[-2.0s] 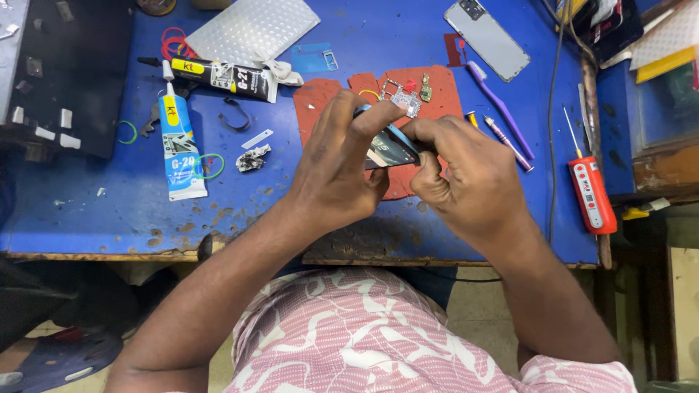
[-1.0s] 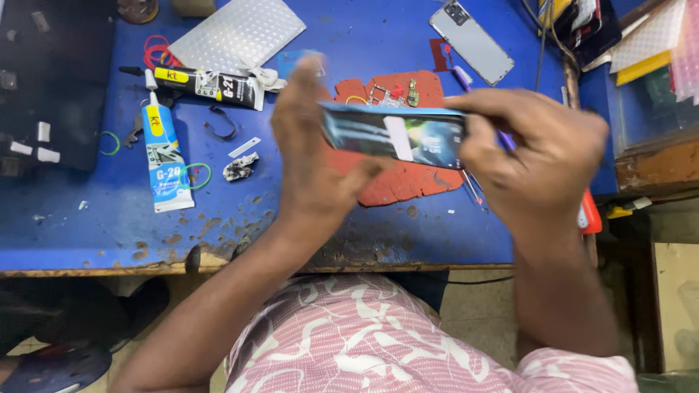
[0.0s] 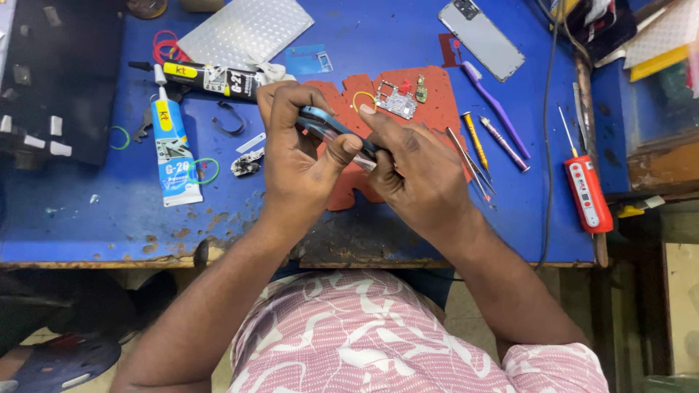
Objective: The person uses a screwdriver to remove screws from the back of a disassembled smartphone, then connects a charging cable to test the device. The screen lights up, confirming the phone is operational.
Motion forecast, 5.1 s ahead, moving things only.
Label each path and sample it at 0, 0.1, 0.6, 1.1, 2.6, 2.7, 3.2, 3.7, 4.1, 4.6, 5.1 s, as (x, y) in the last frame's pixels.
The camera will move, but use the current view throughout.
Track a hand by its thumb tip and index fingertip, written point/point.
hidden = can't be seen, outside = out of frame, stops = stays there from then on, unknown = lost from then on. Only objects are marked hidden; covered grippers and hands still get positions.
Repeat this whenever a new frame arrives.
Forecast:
Vivo smartphone with exposed battery: (341, 138) (343, 141) (353, 153) (390, 190) (375, 176) (376, 175) (374, 171) (380, 175) (380, 175) (377, 173) (366, 173)
light blue phone frame: (336, 126) (338, 128) (359, 136) (394, 198) (373, 193) (373, 193) (367, 172) (377, 168) (375, 170) (373, 170) (371, 162)
silver and black motherboard cover: hidden hidden hidden hidden (341, 182) (342, 181) (339, 172) (337, 183) (342, 182) (341, 180) (290, 170)
left hand: (363, 144)/(324, 112) (367, 148)/(326, 107) (392, 158)/(361, 120) (375, 203)/(397, 165) (349, 207)/(364, 132) (347, 207)/(367, 133) (319, 140)/(335, 123) (338, 179)/(359, 160) (349, 176)/(373, 164) (350, 169)/(357, 152) (263, 171)/(279, 154)
right hand: (374, 144)/(368, 107) (367, 149)/(370, 104) (378, 142)/(398, 98) (424, 185)/(419, 178) (401, 210)/(378, 160) (402, 209)/(379, 163) (406, 207)/(389, 159) (404, 207)/(412, 146) (402, 207)/(409, 145) stops

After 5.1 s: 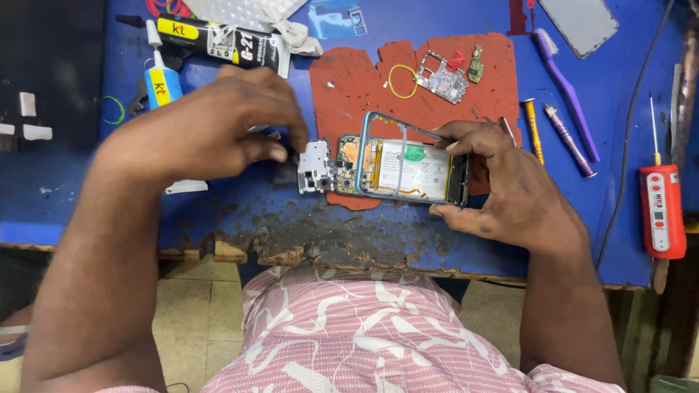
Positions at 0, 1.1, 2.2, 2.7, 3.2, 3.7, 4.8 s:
Vivo smartphone with exposed battery: (401, 170) (413, 169) (391, 189) (383, 185) (415, 168) (322, 157) (287, 174)
light blue phone frame: (408, 159) (411, 160) (279, 2) (337, 22) stops
silver and black motherboard cover: (312, 167) hidden (313, 174) (318, 189) (287, 139) stops
small silver speaker module: (460, 180) (464, 178) (449, 208) (463, 210) (478, 212) (390, 211) (351, 233)
left hand: (281, 165)/(301, 147) (375, 199)/(378, 160) (278, 163)/(278, 153) (323, 215)/(322, 153) (316, 189)/(311, 160) (355, 176)/(356, 128) (318, 192)/(335, 135)
right hand: (434, 215)/(458, 148) (432, 212)/(458, 144) (323, 49)/outside (416, 222)/(415, 153) (419, 219)/(474, 164) (573, 178)/(579, 168) (435, 266)/(434, 248)

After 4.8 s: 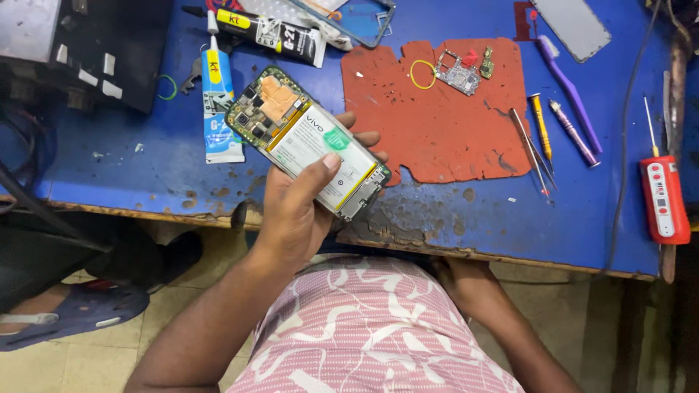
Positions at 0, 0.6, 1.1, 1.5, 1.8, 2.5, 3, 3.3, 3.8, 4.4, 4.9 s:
Vivo smartphone with exposed battery: (308, 142) (301, 143) (300, 145) (310, 145) (307, 145) (322, 158) (363, 163) (425, 145) (427, 148) (360, 155) (378, 161)
small silver speaker module: (365, 194) (364, 198) (357, 193) (367, 199) (371, 201) (381, 206) hidden hidden hidden (373, 227) (379, 231)
black charging cable: hidden (373, 296) (405, 222) (393, 213) (396, 210) (407, 214) (420, 227) (428, 236) (431, 237) (384, 248) (384, 250)
left hand: (335, 158)/(348, 118) (332, 161)/(347, 114) (317, 152)/(340, 108) (332, 160)/(350, 113) (341, 165)/(351, 117) (361, 178)/(360, 122) (406, 217)/(386, 141) (384, 183)/(385, 132) (382, 178)/(389, 135) (316, 157)/(392, 134) (330, 164)/(406, 145)
right hand: (438, 268)/(435, 252) (390, 332)/(353, 283) (398, 229)/(399, 207) (403, 218)/(396, 203) (406, 216)/(398, 203) (415, 213)/(432, 187) (389, 233)/(407, 177) (477, 187)/(421, 160) (475, 187)/(421, 163) (407, 225)/(423, 187) (400, 239)/(407, 210)

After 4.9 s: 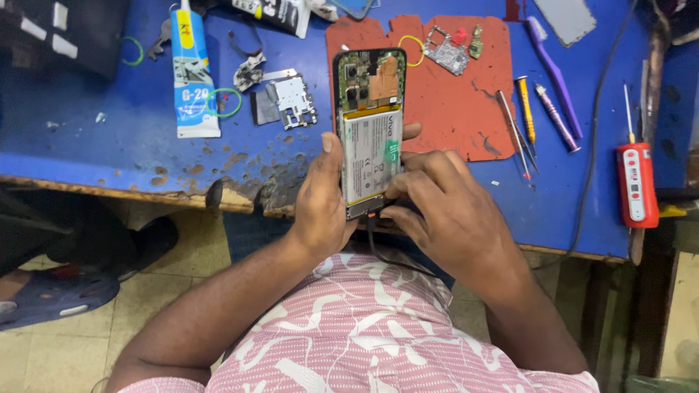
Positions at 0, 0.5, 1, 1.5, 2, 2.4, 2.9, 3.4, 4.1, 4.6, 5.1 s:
Vivo smartphone with exposed battery: (369, 133) (354, 131) (347, 131) (347, 132) (352, 126) (385, 118) (452, 108) (458, 107) (353, 135) (340, 137) (338, 137)
small silver speaker module: (369, 205) (416, 203) (444, 123) stops
black charging cable: (371, 227) (368, 225) (375, 222) (377, 220) (389, 216) hidden hidden hidden (420, 215) (411, 217) (413, 214)
left hand: (319, 135)/(395, 122) (308, 128)/(378, 110) (303, 126)/(376, 113) (308, 130)/(373, 119) (322, 135)/(386, 118) (412, 156)/(384, 92) (501, 170)/(406, 75) (506, 169)/(401, 78) (369, 173)/(375, 89) (357, 175)/(362, 95) (358, 174)/(357, 92)
right hand: (387, 218)/(396, 188) (439, 189)/(443, 180) (412, 195)/(420, 185) (391, 194)/(389, 182) (407, 190)/(402, 172) (399, 213)/(420, 181) (503, 195)/(502, 199) (503, 195)/(496, 192) (418, 226)/(458, 178) (436, 205)/(447, 198) (426, 207)/(434, 197)

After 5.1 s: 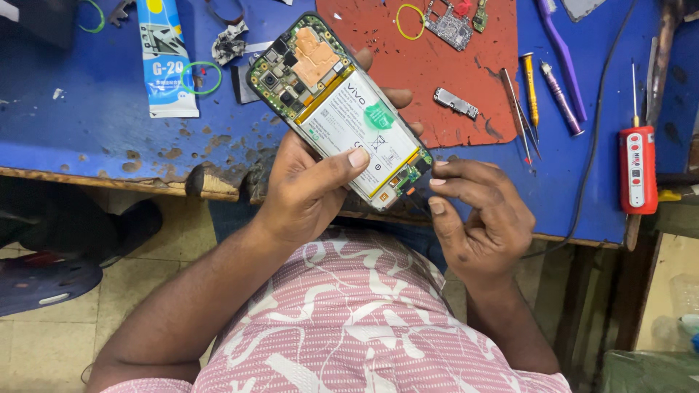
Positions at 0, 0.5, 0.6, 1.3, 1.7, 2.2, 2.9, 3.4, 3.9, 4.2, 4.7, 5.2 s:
Vivo smartphone with exposed battery: (340, 111) (342, 116) (341, 118) (336, 113) (336, 116) (288, 82) (327, 100) (336, 114) (390, 181) (393, 185) (398, 189) (398, 189)
black charging cable: (419, 203) (425, 197) (424, 198) (422, 195) (420, 188) (454, 186) (411, 189) (419, 195) (400, 259) (396, 263) (385, 267) (388, 267)
left hand: (362, 156)/(362, 57) (370, 157)/(365, 76) (373, 158)/(384, 101) (365, 152)/(385, 101) (367, 173)/(376, 96) (324, 145)/(320, 60) (344, 173)/(324, 37) (357, 197)/(359, 71) (402, 226)/(419, 189) (403, 228)/(413, 209) (402, 227)/(402, 207) (403, 227)/(403, 204)
right hand: (431, 193)/(441, 182) (387, 221)/(424, 179) (388, 215)/(421, 180) (401, 202)/(441, 178) (415, 191)/(429, 183) (453, 188)/(461, 192) (423, 186)/(425, 178) (430, 191)/(452, 181) (431, 172)/(438, 162) (422, 171)/(424, 158) (421, 174)/(423, 166) (418, 172)/(418, 163)

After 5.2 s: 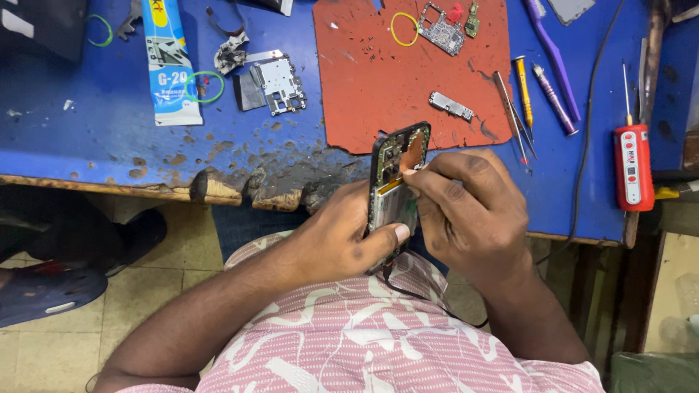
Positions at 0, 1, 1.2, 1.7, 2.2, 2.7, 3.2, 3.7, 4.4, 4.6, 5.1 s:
Vivo smartphone with exposed battery: (396, 194) (399, 199) (395, 201) (395, 201) (395, 201) (392, 200) (385, 194) (383, 185) (445, 132) (430, 141) (393, 170)
black charging cable: (388, 272) (387, 278) (391, 276) (392, 274) (392, 280) (388, 282) (387, 275) (385, 269) (450, 226) (442, 231) (438, 248)
left hand: (402, 231)/(402, 209) (397, 234)/(409, 215) (394, 239)/(416, 203) (394, 239)/(419, 198) (399, 234)/(412, 214) (397, 225)/(401, 214) (391, 218)/(394, 207) (385, 212)/(406, 186) (416, 190)/(394, 107) (399, 153)/(400, 114) (381, 155)/(376, 123)
right hand: (415, 177)/(414, 168) (424, 186)/(424, 183) (432, 210)/(419, 193) (434, 212)/(426, 197) (430, 196)/(421, 178) (419, 197)/(414, 174) (412, 193)/(400, 168) (424, 180)/(416, 162) (483, 189)/(448, 151) (486, 185)/(437, 156) (443, 203)/(433, 181)

